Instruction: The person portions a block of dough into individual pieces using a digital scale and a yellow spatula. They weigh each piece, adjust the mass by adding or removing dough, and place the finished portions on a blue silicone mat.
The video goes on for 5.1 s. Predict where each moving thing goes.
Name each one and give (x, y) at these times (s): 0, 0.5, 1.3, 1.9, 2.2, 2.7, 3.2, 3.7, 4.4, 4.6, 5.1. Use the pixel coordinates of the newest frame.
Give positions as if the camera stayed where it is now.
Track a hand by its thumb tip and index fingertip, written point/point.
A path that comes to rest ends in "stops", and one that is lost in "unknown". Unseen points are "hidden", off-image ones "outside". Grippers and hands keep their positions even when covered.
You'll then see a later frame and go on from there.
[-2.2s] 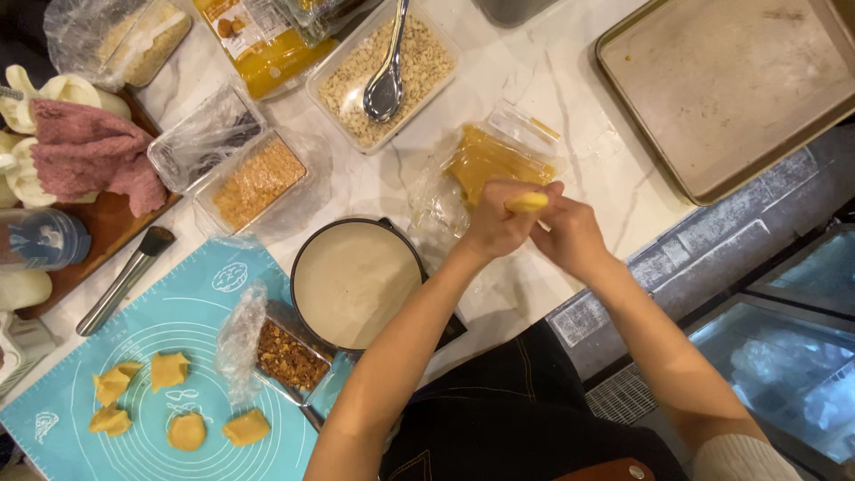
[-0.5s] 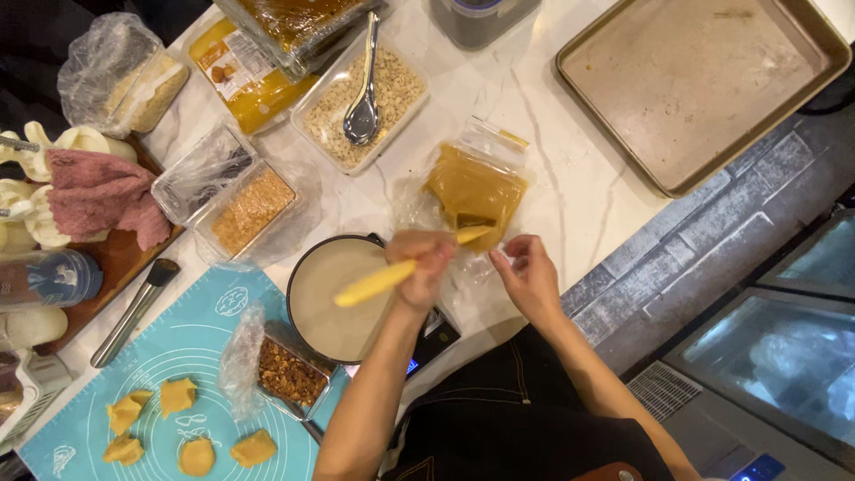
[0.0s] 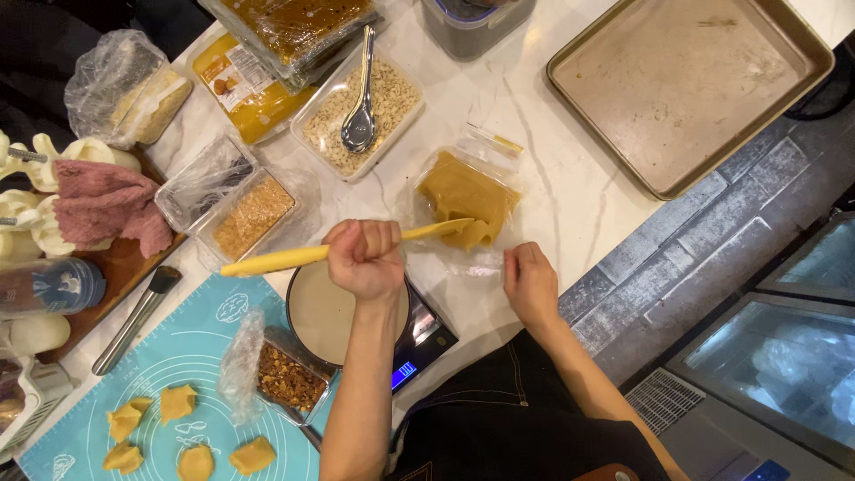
yellow spatula: (354, 246) (345, 246) (324, 471) (348, 456) outside (118, 480) (132, 466) outside (264, 356) (263, 348) (302, 316)
oblong dough piece: (470, 235) (500, 244) (363, 303) (344, 326) (368, 305) (358, 306) (358, 306) (358, 306) (352, 318) stops
left hand: (351, 226)/(354, 255) (333, 225)/(338, 264) outside (387, 472)/(363, 472) outside outside outside outside (261, 328)/(274, 358) (268, 316)/(277, 349) (316, 290)/(326, 309)
right hand: (507, 253)/(513, 258) (473, 271)/(506, 217) (377, 301)/(376, 269) (357, 323)/(364, 297) (363, 325)/(375, 297) (375, 306)/(374, 263) (465, 289)/(475, 260) (478, 282)/(483, 264) (354, 341)/(344, 325) (359, 337)/(348, 325) (374, 328)/(364, 321)

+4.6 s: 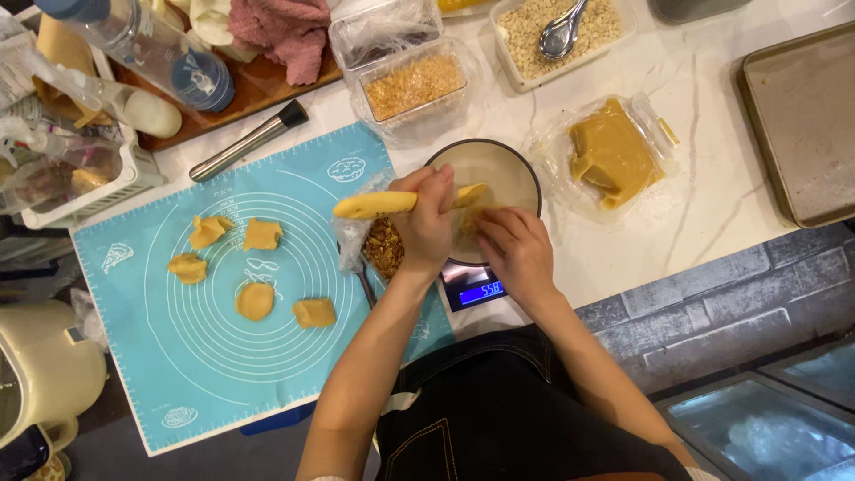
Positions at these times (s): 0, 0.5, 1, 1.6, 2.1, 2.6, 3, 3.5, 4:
yellow spatula: (421, 200) (471, 186) (328, 202) (252, 294) (354, 316) (429, 273) (399, 222) (393, 228) (423, 239)
left hand: (444, 171)/(431, 208) (505, 167)/(497, 191) (301, 170)/(324, 205) (190, 292)/(239, 326) (432, 356)/(374, 348) (485, 296)/(448, 294) (389, 185)/(412, 215) (374, 193)/(403, 213) (421, 208)/(441, 218)
right hand: (480, 239)/(479, 222) (491, 238)/(488, 227) (485, 235)/(482, 221) (524, 202)/(537, 170) (517, 210)/(523, 177) (491, 241)/(489, 188) (485, 234)/(486, 197) (484, 232)/(488, 200) (481, 237)/(483, 205)

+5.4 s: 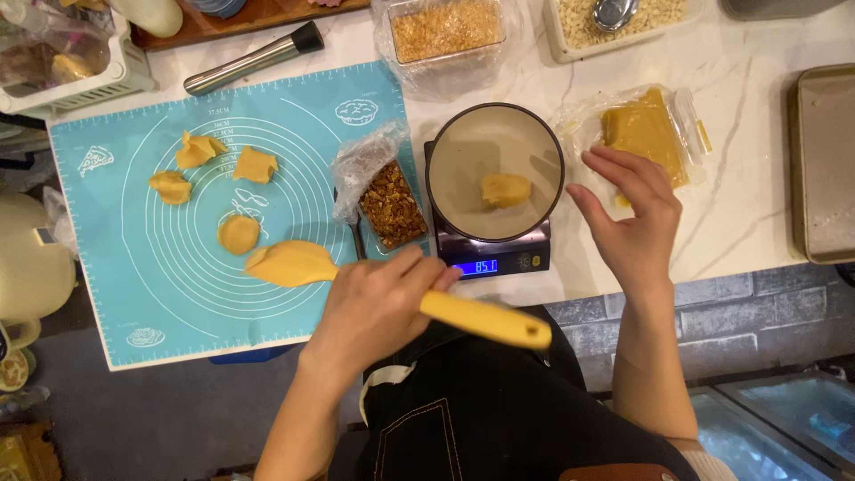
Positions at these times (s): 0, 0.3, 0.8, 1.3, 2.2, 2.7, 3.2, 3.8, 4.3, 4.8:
yellow spatula: (387, 293) (382, 260) (415, 227) (436, 226) (260, 439) (144, 462) (525, 236) (723, 170) (732, 188) (738, 211)
oblong dough piece: (506, 190) (506, 190) (506, 190) (503, 189) (282, 290) (247, 278) (217, 267) stops
left hand: (452, 280)/(431, 281) (447, 248)/(430, 244) (452, 235)/(454, 229) (463, 242)/(465, 232) (334, 397)/(320, 372) (214, 464)/(222, 431) (595, 228)/(535, 246) (784, 173)/(717, 204) (805, 186)/(737, 209) (804, 216)/(754, 230)
right hand: (570, 188)/(588, 157) (593, 193)/(614, 165) (578, 190)/(598, 154) (501, 209)/(492, 167) (294, 304)/(268, 284) (277, 337)/(240, 317) (624, 254)/(646, 243) (641, 220)/(655, 215) (641, 215)/(632, 213) (639, 219)/(635, 214)

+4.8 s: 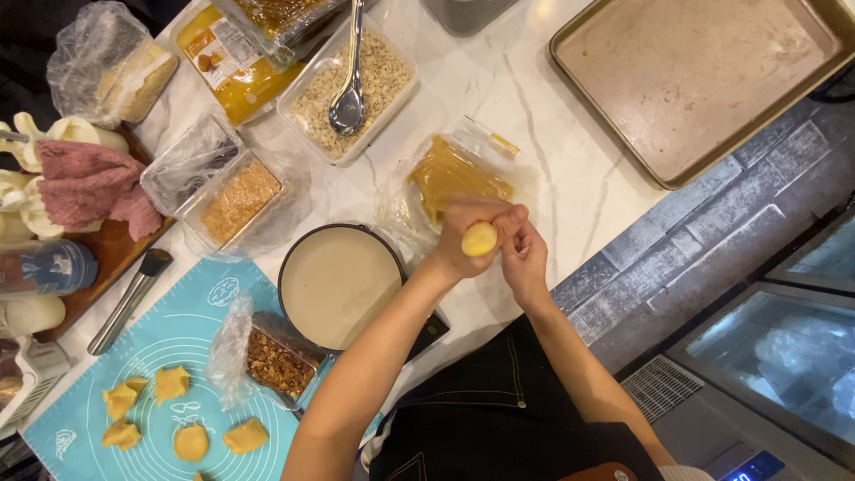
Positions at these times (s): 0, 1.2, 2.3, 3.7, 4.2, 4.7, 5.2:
yellow spatula: (481, 232) (442, 141) (369, 143) (633, 198) (589, 127) (582, 119) (535, 103)
small flat dough piece: hidden hidden (479, 214) (504, 215) (509, 210) (510, 216) (511, 222)
left hand: (523, 210)/(513, 233) (461, 103)/(446, 150) (345, 95)/(359, 135) (663, 196)/(670, 181) (621, 111)/(620, 123) (619, 100)/(606, 133) (584, 43)/(577, 108)
right hand: (501, 228)/(497, 224) (499, 228)/(503, 230) (513, 225)/(526, 222) (495, 231)/(509, 206) (502, 236)/(511, 220) (487, 238)/(503, 213) (484, 238)/(506, 207)

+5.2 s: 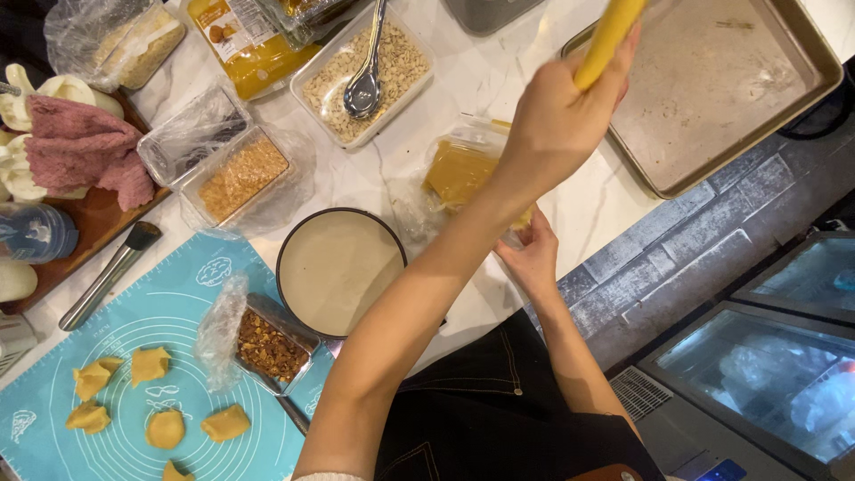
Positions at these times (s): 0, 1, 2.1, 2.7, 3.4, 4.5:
yellow spatula: (574, 96) (199, 429) (313, 424) (80, 442) (103, 421) (475, 155)
small flat dough piece: (522, 218) (334, 281) (333, 281) (341, 283) (334, 275) (334, 275)
left hand: (630, 43)/(612, 105) (132, 428)/(220, 437) (369, 452)/(317, 441) outside/(78, 468) outside/(99, 454) (505, 103)/(497, 153)
right hand: (490, 234)/(512, 206) (353, 288)/(350, 236) (348, 288)/(351, 255) (341, 301)/(336, 258) (450, 265)/(461, 234) (470, 283)/(472, 258)

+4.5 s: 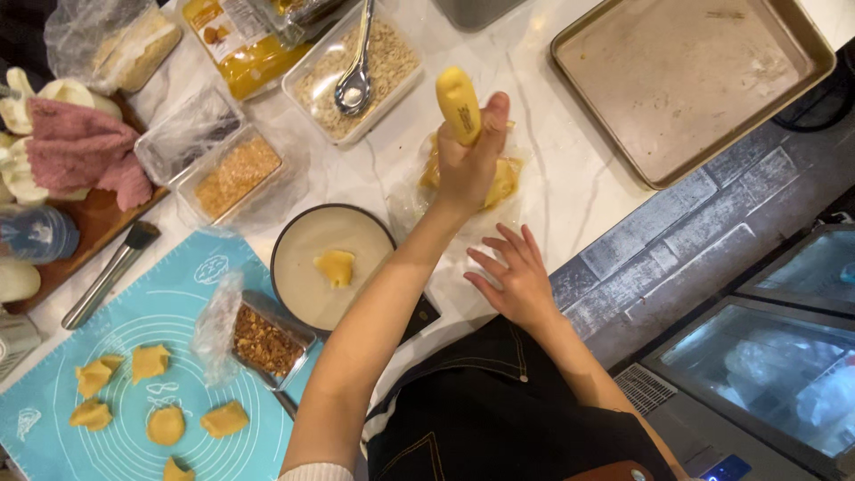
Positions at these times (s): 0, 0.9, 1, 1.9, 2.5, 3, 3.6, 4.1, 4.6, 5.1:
yellow spatula: (470, 150) (516, 180) (516, 187) (484, 151) (537, 312) (375, 281) (282, 434) (352, 428) (328, 449) (216, 411)
small dough lump: hidden hidden hidden hidden (517, 222) (492, 235) (344, 292) (327, 304) (340, 310) (271, 326)
left hand: (498, 100)/(492, 147) (549, 154)/(527, 178) (546, 163)/(536, 178) (507, 122)/(499, 164) (578, 327)/(553, 314) (347, 268)/(391, 290) (254, 456)/(315, 421) (402, 456)/(366, 432) (368, 478)/(348, 443) (181, 423)/(248, 407)
right hand: (468, 275)/(470, 251) (473, 272)/(477, 255) (476, 271)/(480, 256) (506, 240)/(520, 239) (517, 241)/(535, 207) (520, 243)/(528, 214) (369, 289)/(367, 258) (366, 294)/(344, 283) (375, 297)/(371, 275) (369, 314)/(385, 270)

